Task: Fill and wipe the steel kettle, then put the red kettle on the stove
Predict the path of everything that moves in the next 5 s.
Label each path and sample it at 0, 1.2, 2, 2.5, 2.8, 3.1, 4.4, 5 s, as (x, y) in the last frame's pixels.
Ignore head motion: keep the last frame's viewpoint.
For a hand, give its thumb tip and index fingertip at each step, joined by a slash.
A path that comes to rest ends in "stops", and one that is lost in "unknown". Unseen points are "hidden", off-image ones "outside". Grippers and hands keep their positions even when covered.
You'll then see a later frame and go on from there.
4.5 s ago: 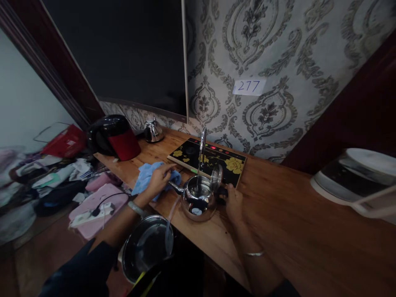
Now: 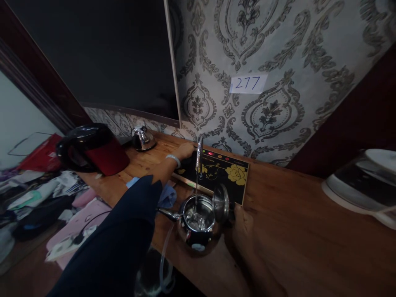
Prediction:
blue cloth: (160, 195) (160, 195) (143, 199) (139, 198) (132, 187) (133, 186) stops
right hand: (236, 204)/(225, 215) (237, 204)/(227, 216) (238, 209)/(228, 213) (247, 231)/(241, 214) (255, 238)/(244, 227) (255, 240)/(241, 235) (251, 242)/(238, 239) (247, 228)/(239, 229)

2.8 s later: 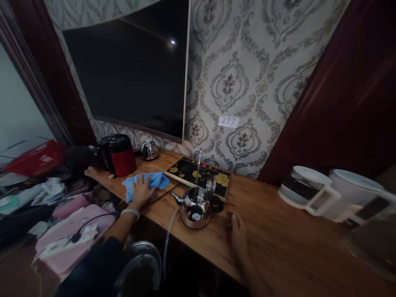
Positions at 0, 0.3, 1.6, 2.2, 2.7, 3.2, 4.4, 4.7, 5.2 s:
right hand: (233, 214)/(227, 212) (233, 214)/(225, 217) (230, 215)/(223, 220) (228, 208)/(223, 214) unknown

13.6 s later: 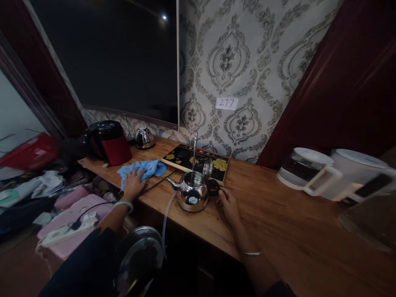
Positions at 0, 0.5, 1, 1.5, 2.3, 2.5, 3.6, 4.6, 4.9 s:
blue cloth: (142, 170) (142, 170) (142, 170) (142, 170) (131, 161) (138, 164) stops
left hand: (145, 178)/(145, 170) (146, 178)/(145, 170) (146, 178)/(146, 170) (146, 178)/(146, 170) (135, 164)/(132, 155) (137, 165)/(135, 160) (175, 191)/(176, 185) (177, 190)/(181, 190) (177, 191)/(180, 190)

